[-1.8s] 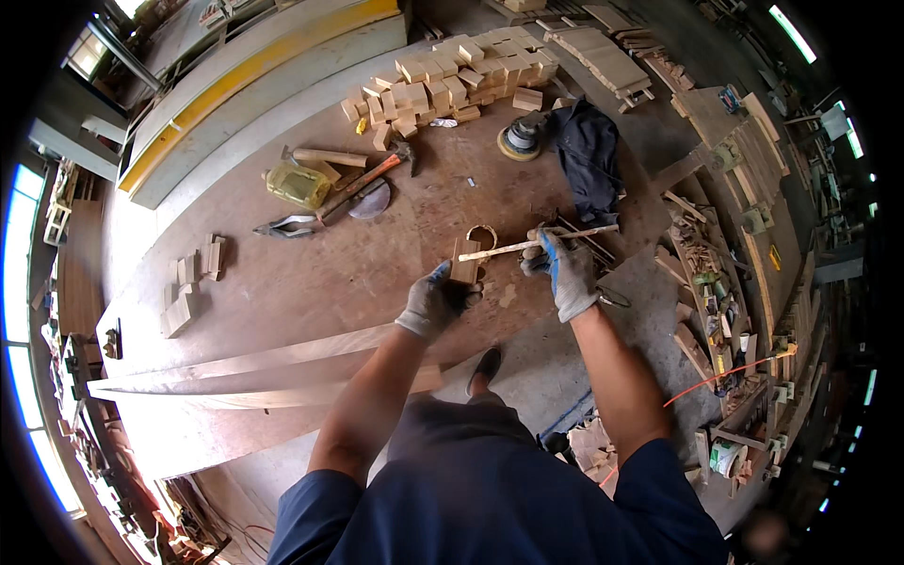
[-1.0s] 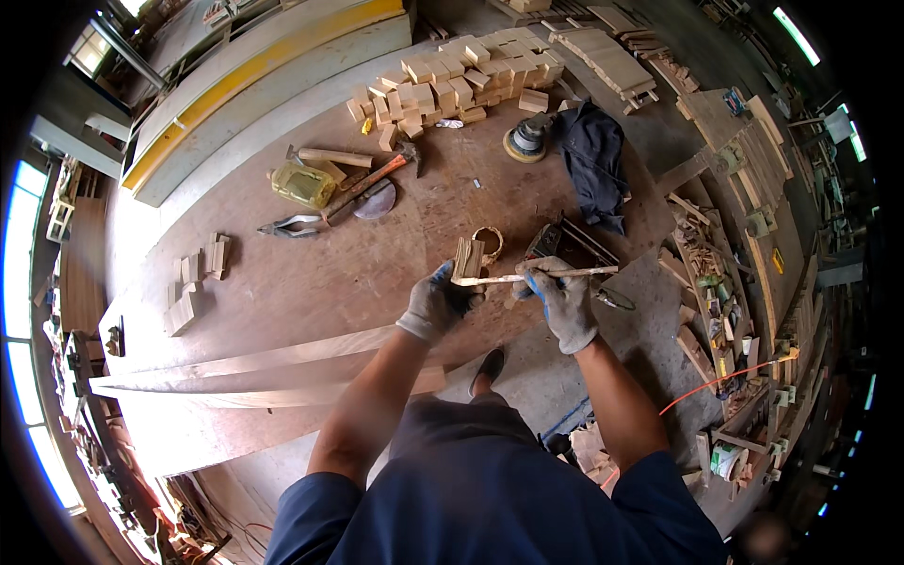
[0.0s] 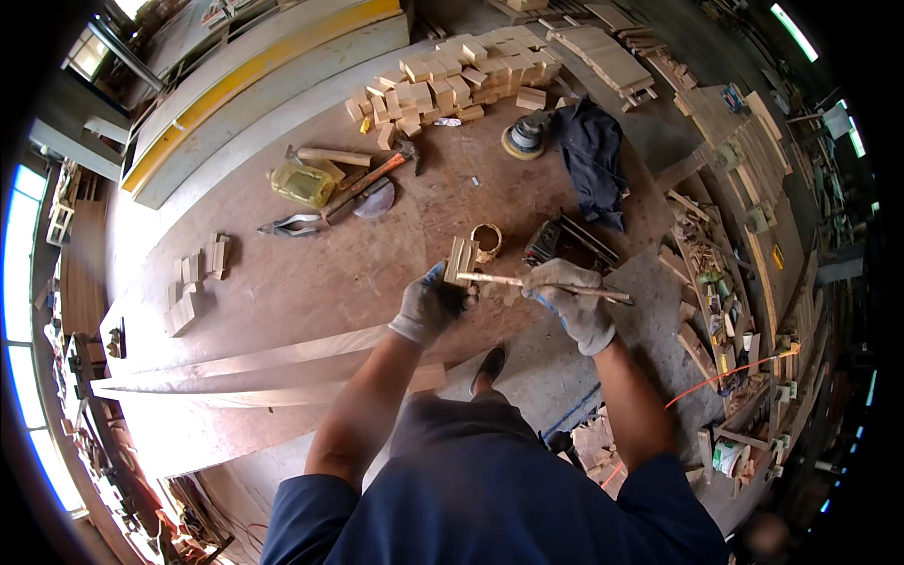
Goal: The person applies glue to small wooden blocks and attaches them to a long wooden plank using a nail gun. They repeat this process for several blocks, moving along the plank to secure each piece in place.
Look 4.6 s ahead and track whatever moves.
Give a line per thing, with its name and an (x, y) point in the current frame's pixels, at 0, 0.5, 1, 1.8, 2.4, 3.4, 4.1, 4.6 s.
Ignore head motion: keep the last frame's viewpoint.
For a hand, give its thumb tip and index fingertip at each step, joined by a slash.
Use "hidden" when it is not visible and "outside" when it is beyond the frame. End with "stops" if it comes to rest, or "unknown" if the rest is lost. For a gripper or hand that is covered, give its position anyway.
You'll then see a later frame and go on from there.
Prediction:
thin wooden glue stick: (544, 285) (550, 268) (547, 266) (510, 312) (537, 278) (534, 295) (550, 261) (539, 257)
right hand: (537, 290)/(531, 285) (547, 268)/(538, 262) (552, 259)/(541, 253) (519, 333)/(506, 324) (541, 274)/(529, 267) (531, 291)/(524, 284) (549, 257)/(538, 256) (539, 251)/(528, 248)

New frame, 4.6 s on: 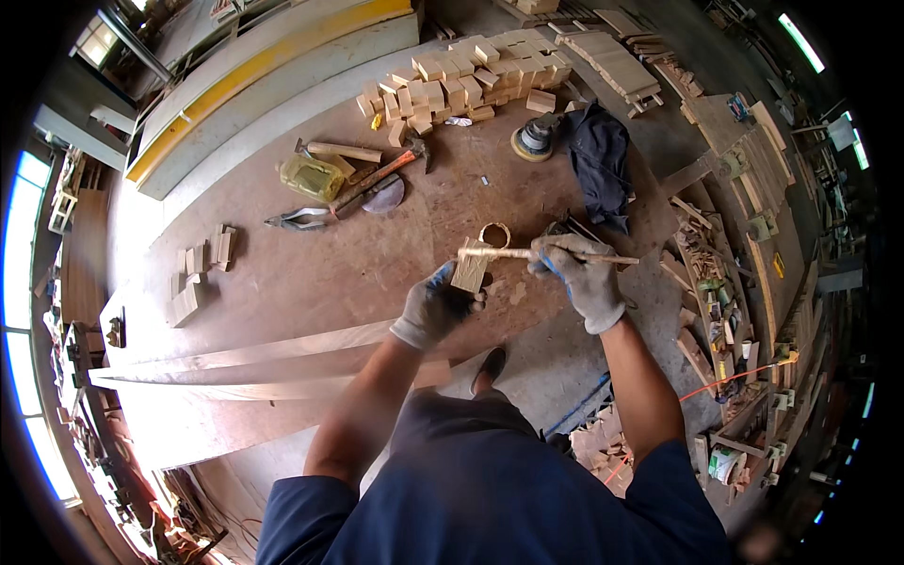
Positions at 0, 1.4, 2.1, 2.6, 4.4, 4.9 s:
small wooden block: (472, 266) (386, 361) (466, 334) hidden (491, 325) (490, 327)
thin wooden glue stick: (548, 256) (538, 223) stops
gray and red nail gun: (575, 237) (575, 237) (575, 237) (575, 237) (585, 307) (561, 312)
long wooden plank: (268, 350) (287, 357) (317, 360) (323, 355) (304, 354) (304, 354)
left hand: (445, 262)/(474, 263) (384, 369)/(386, 353) (466, 344)/(468, 316) unknown
right hand: (549, 250)/(538, 247) (445, 336)/(445, 315) (513, 341)/(505, 316) (514, 345)/(505, 321) (572, 327)/(569, 324) (555, 334)/(549, 326)

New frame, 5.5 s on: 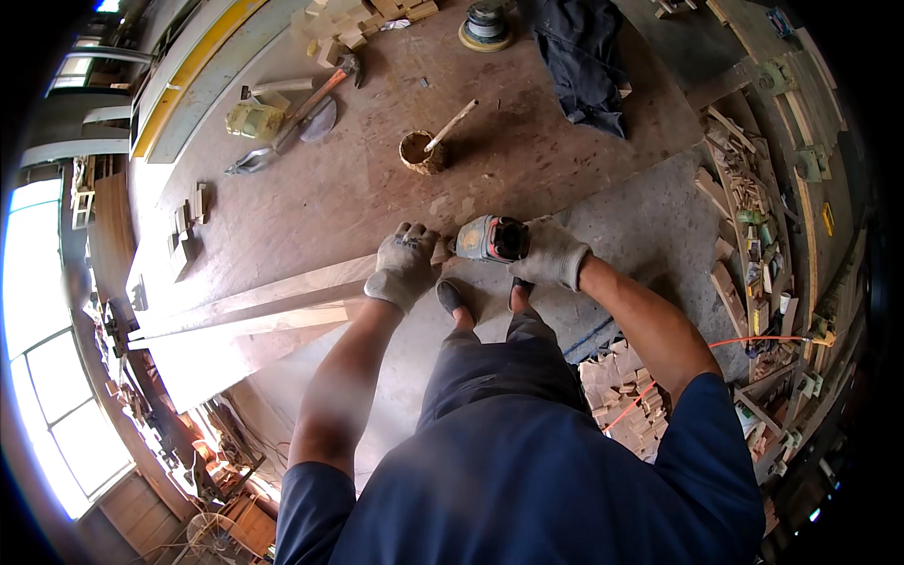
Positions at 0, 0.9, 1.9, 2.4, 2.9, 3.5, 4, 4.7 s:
gray and red nail gun: (501, 240) (509, 236) (392, 218) (376, 222) (356, 240) (361, 237) (448, 222) (542, 140)
left hand: (435, 260)/(435, 238) (435, 260)/(434, 238) (472, 234)/(469, 223) (476, 224)/(476, 205) (480, 211)/(475, 185) (478, 224)/(466, 194) (441, 236)/(444, 233) (437, 242)/(438, 236)
right hand: (514, 263)/(512, 255) (520, 260)/(515, 251) (418, 236)/(414, 221) (399, 232)/(409, 211) (381, 236)/(395, 225) (385, 233)/(399, 219) (476, 251)/(486, 233) (554, 168)/(550, 129)

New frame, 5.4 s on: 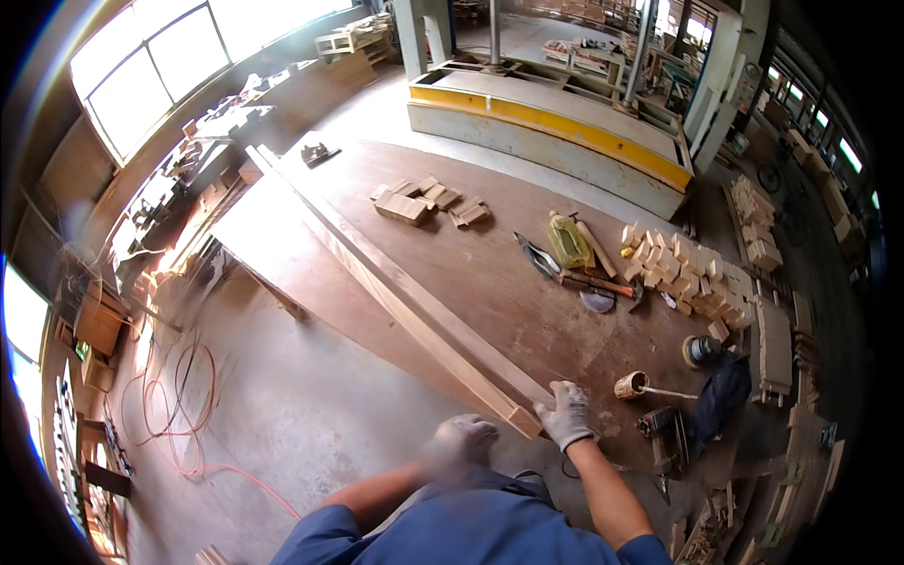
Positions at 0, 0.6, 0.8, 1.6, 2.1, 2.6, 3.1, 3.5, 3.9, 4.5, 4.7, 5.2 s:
long wooden plank: (391, 274) (391, 264) (391, 264) (391, 264) (391, 264) (391, 264) (345, 226) (353, 247) (335, 261) (308, 276) (297, 257) (332, 211)
long wooden plank: (374, 287) (375, 288) (373, 286) (327, 260) (316, 233) (313, 224) (293, 209) (292, 207) (286, 218) (263, 247) (252, 237) (238, 216)
left hand: (495, 441)/(496, 435) (401, 507)/(398, 507) (399, 515)/(397, 515) (336, 464)/(335, 464) (327, 443)/(329, 446) (312, 360)/(316, 363) (302, 292)/(306, 294) (327, 258)/(334, 269) (320, 245)/(330, 253) (297, 268)/(306, 270) (273, 261)/(282, 257) (211, 266)/(214, 238)
right hand: (540, 407)/(554, 387) (493, 413)/(507, 397) (513, 425)/(526, 411) (459, 376)/(479, 335) (416, 333)/(446, 286) (401, 319)/(427, 276) (393, 311)/(420, 275) (384, 319)/(407, 293) (358, 351)/(384, 323) (330, 360)/(362, 334) (320, 357)/(340, 332) (253, 313)/(280, 294)

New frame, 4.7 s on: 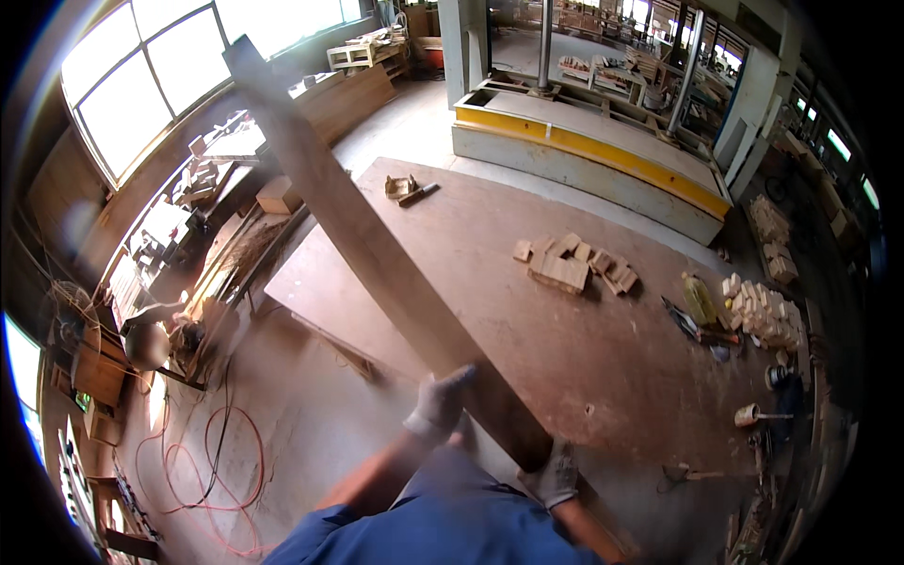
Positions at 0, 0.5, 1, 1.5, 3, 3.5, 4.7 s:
long wooden plank: (438, 339) (617, 301) (541, 459) (515, 514) (475, 427) (468, 406) (474, 402)
long wooden plank: (421, 336) (541, 349) (478, 488) (515, 508) (490, 409) (483, 387) (486, 387)
left hand: (466, 371)/(470, 361) (562, 466)/(519, 409) (500, 505)/(499, 474) (489, 517)/(486, 503) (424, 367)/(438, 367) (445, 369)/(472, 355) (449, 371)/(482, 355)
right hand: (520, 466)/(547, 435) (494, 461)/(542, 432) (533, 551)/(583, 476) (729, 540)/(729, 508) (588, 509)/(579, 483) (593, 488)/(582, 470) (568, 499)/(601, 480)

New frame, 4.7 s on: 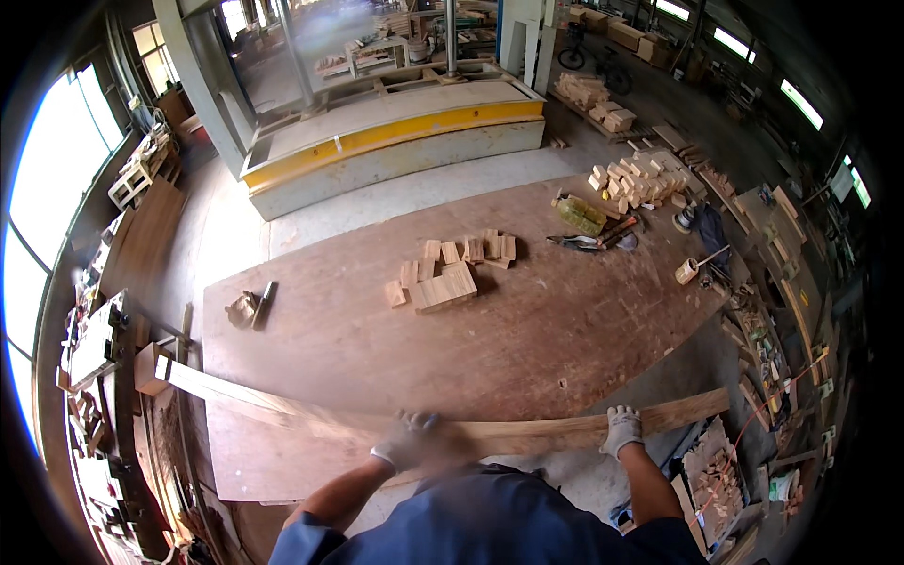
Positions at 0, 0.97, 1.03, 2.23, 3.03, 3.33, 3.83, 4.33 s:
long wooden plank: (459, 446) (459, 405) (464, 403) (509, 402) (485, 364) (507, 360) (487, 358) (487, 358)
long wooden plank: (459, 432) (466, 391) (473, 390) (512, 391) (500, 381) (499, 384) (479, 394) (478, 397)
left hand: (419, 447)/(434, 413) (411, 419)/(394, 382) (421, 421)/(400, 385) (558, 432)/(542, 402) (584, 394)/(559, 370) (590, 392)/(568, 369) (613, 394)/(590, 378) (594, 367)/(566, 361)
right hand: (600, 449)/(611, 415) (566, 421)/(582, 380) (573, 421)/(588, 381) (670, 379)/(664, 387) (659, 350)/(652, 355) (663, 355)/(657, 363) (681, 373)/(677, 381) (669, 378)/(664, 382)

